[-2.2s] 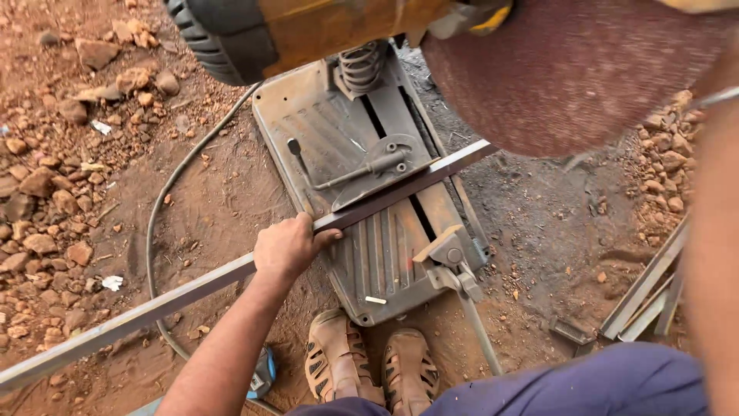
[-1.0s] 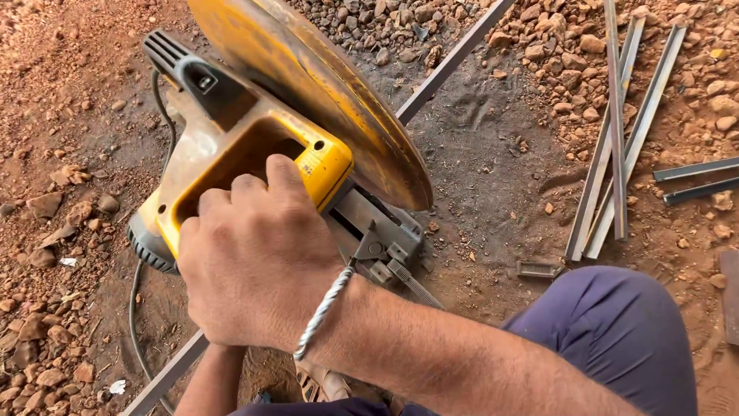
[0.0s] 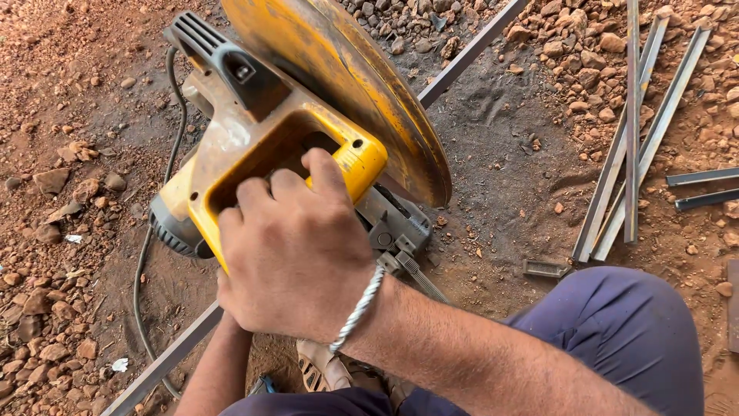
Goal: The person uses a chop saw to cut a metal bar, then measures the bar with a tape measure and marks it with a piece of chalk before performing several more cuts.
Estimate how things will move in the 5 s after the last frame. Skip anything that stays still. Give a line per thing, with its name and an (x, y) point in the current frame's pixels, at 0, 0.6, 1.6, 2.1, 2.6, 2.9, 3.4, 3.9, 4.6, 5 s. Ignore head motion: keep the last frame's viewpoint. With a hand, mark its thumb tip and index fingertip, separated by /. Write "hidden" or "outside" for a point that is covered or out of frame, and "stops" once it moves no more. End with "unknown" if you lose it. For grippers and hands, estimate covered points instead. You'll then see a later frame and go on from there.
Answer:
yellow chop saw: (294, 104) (295, 112) (286, 105) (281, 132) (266, 128) (271, 123) (232, 157) (205, 185) (230, 169) (244, 164)
long metal bar: (206, 322) (204, 322) (192, 336) (195, 331) (194, 323) (198, 321) (196, 328) (191, 336) (196, 330) (199, 328)
left hand: (246, 251)/(260, 229) (245, 251)/(254, 237) (248, 250)/(254, 244) (250, 250)/(255, 248) (255, 254)/(258, 255) (255, 260)/(252, 264) (256, 274)/(250, 272) (276, 271)/(252, 279) stops
right hand: (225, 261)/(254, 235) (232, 264)/(254, 256) (205, 249)/(243, 253) (221, 284)/(245, 279) (194, 281)/(234, 278) (194, 285)/(238, 272) (189, 313)/(231, 284) (176, 324)/(231, 285) (197, 301)/(236, 285) (202, 301)/(242, 286)

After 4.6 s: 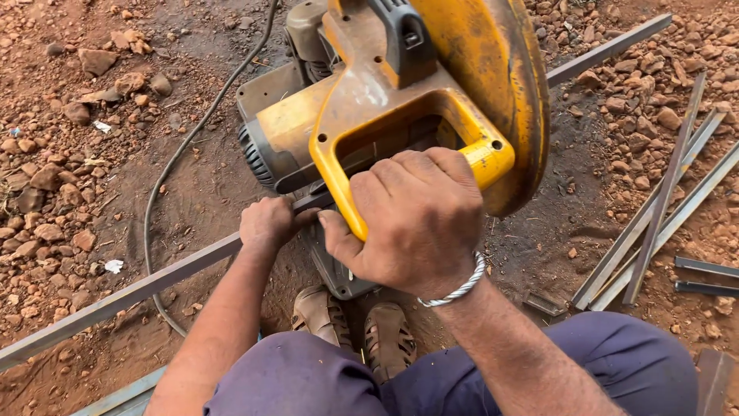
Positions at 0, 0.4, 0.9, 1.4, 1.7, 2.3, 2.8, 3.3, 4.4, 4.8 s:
yellow chop saw: (416, 87) (422, 88) (426, 88) (424, 85) (423, 86) (424, 84) (425, 85) (423, 88) (424, 65) outside
left hand: (320, 213)/(290, 214) (316, 213)/(292, 215) (300, 214)/(291, 209) (300, 210)/(295, 206) (302, 207)/(291, 207) (303, 208)/(291, 210) (300, 205)/(289, 209) (302, 202)/(287, 211) (315, 216)/(285, 213) (185, 275)/(157, 280)
right hand: (327, 208)/(370, 205) (332, 209)/(375, 208) (336, 207)/(381, 207) (336, 207)/(379, 204) (338, 208)/(380, 204) (340, 204)/(379, 200) (341, 202)/(380, 202) (341, 204)/(382, 202) (328, 209)/(380, 154) (349, 37)/outside

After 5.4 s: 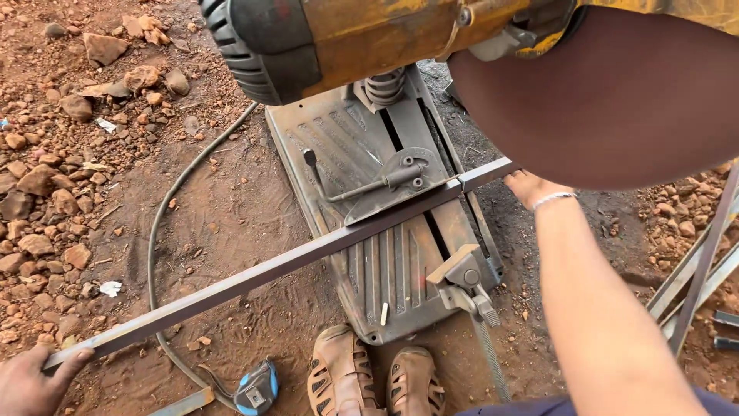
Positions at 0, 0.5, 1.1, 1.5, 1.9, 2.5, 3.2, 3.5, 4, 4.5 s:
long metal bar: (242, 281) (281, 278) (298, 263) (301, 266) (330, 243) (330, 243) (330, 243) (330, 243) (357, 239) (355, 243)
short cut metal bar: (491, 171) (659, 194) (672, 230) stops
white chalk piece: (383, 313) (383, 313) (383, 313) (375, 335) hidden hidden hidden hidden hidden hidden
blue tape measure: (256, 388) (256, 388) (256, 388) (256, 388) (256, 388) (317, 349) (246, 354) (279, 323) (286, 282) (275, 281)
left hand: (93, 349)/(58, 366) (236, 308)/(202, 314) (255, 303)/(224, 288) (250, 322)/(228, 306) outside/(257, 394) (316, 359)/(309, 340) (250, 359)/(247, 311) (285, 333)/(283, 296) (293, 289)/(282, 264) (283, 292)/(276, 262)
right hand: (574, 134)/(594, 136) (650, 227)/(671, 237) (403, 327)/(388, 312) (383, 335)/(377, 323) (366, 359)/(359, 360) (336, 344)/(330, 331) (596, 191)/(594, 191) (517, 203)/(511, 202) (539, 148)/(531, 154) (520, 161)/(519, 167)

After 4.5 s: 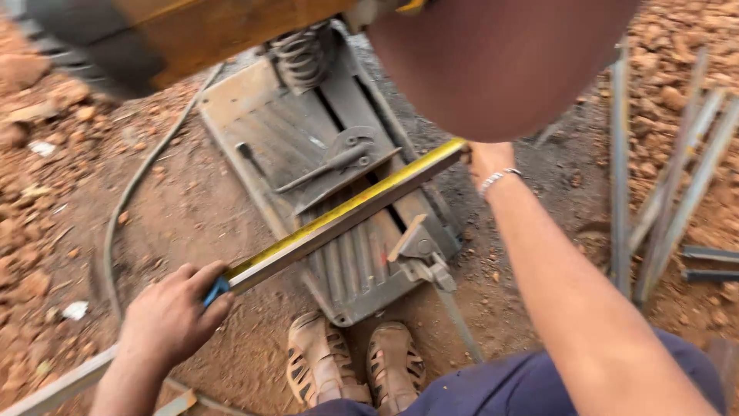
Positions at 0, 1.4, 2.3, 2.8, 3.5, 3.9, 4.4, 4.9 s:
long metal bar: (318, 239) (205, 295) stops
white chalk piece: hidden (309, 239) (313, 240) (312, 238) (317, 243) (412, 184) (497, 139) (414, 217)
blue tape measure: (215, 290) (221, 291) (219, 292) (218, 292) (216, 294) (209, 321) (252, 358) (234, 371)
left hand: (228, 300)/(221, 270) (233, 303)/(222, 268) (233, 304)/(222, 268) (233, 304)/(221, 268) (233, 305)/(223, 269) (222, 329)/(224, 293) (264, 371)/(266, 321) (256, 379)/(261, 340)
right hand: (468, 136)/(468, 142) (313, 241)/(315, 234) (316, 241)/(318, 238) (315, 242)/(318, 237) (318, 245)/(320, 239) (407, 190)/(409, 189) (501, 145)/(495, 143) (362, 279)/(361, 268)

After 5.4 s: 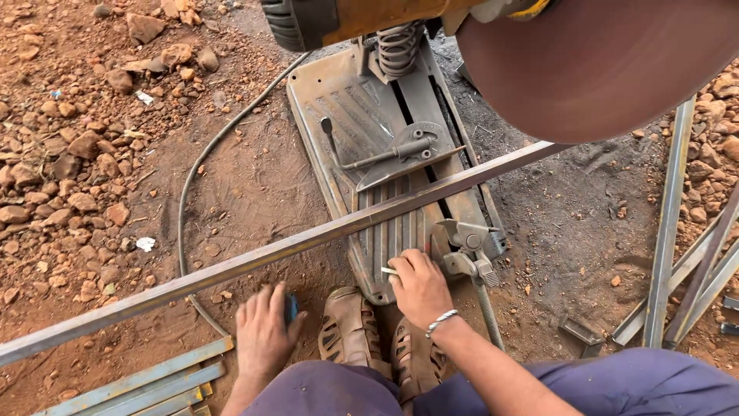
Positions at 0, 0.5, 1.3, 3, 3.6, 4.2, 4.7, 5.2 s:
yellow chop saw: (485, 17) (485, 17) (485, 17) outside (548, 61) (539, 63) stops
long metal bar: (335, 229) (336, 220) (355, 194) (376, 200) (308, 238) (350, 236) (317, 231) (311, 227)
left hand: (301, 310)/(275, 281) (263, 267)/(221, 273) (357, 218)/(312, 227) (377, 215)/(333, 211) (358, 208)/(348, 199) (380, 185)/(372, 172) (351, 188)/(350, 183) (351, 199)/(345, 191)
right hand: (391, 275)/(391, 265) (510, 174)/(505, 177) (512, 139)/(507, 138) (692, 44)/outside (469, 218)/(506, 187) (485, 199)/(508, 195) stops

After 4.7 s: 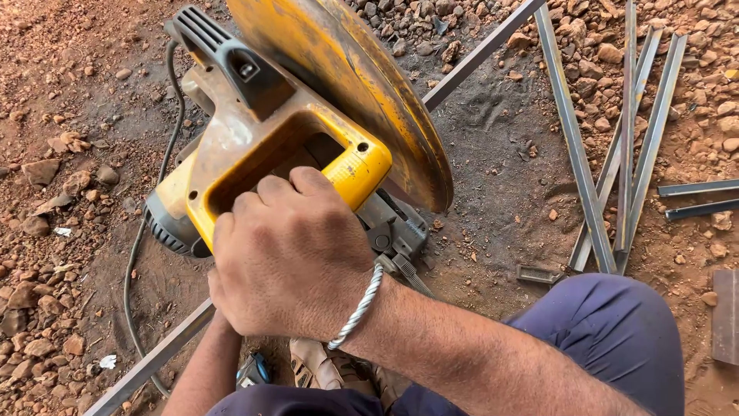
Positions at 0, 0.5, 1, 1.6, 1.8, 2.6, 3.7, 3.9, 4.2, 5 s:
yellow chop saw: (294, 104) (296, 106) (286, 74) (297, 110) (301, 112) (301, 115) (295, 121) stops
left hand: (254, 249)/(257, 242) (265, 256)/(260, 249) (252, 232)/(239, 232) (262, 265)/(250, 261) (254, 255)/(249, 261) (259, 257)/(255, 259) (254, 251)/(261, 251) (257, 251)/(259, 251) (261, 252)/(261, 251) (267, 257)/(260, 250)
right hand: (226, 268)/(257, 252) (221, 267)/(260, 252) (196, 241)/(230, 229) (225, 267)/(259, 258) (229, 269)/(267, 257) (226, 271)/(266, 258) (217, 278)/(259, 265) stops

